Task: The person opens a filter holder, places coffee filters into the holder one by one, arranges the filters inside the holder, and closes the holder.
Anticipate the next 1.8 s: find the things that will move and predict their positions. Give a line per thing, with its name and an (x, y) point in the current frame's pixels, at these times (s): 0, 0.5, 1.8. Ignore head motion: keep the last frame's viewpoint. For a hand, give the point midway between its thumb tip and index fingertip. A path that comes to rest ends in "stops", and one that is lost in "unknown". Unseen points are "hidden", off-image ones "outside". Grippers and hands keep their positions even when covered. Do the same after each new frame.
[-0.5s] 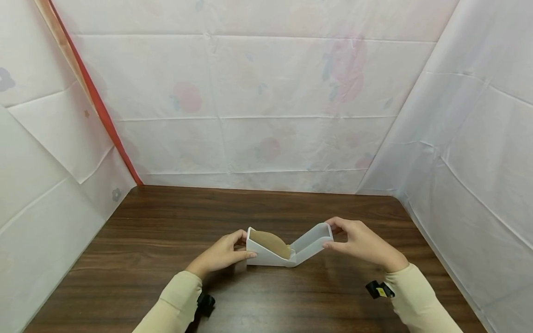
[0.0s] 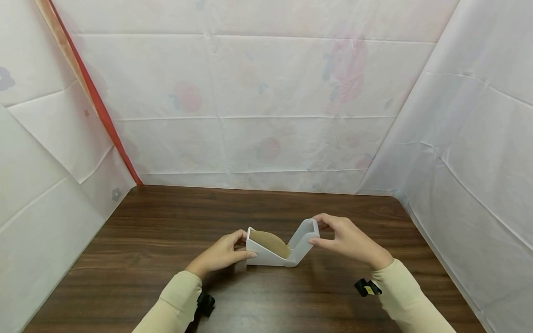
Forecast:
translucent hinged filter holder lid: (303, 240) (292, 239) (271, 241)
right hand: (302, 235) (286, 233) (254, 238)

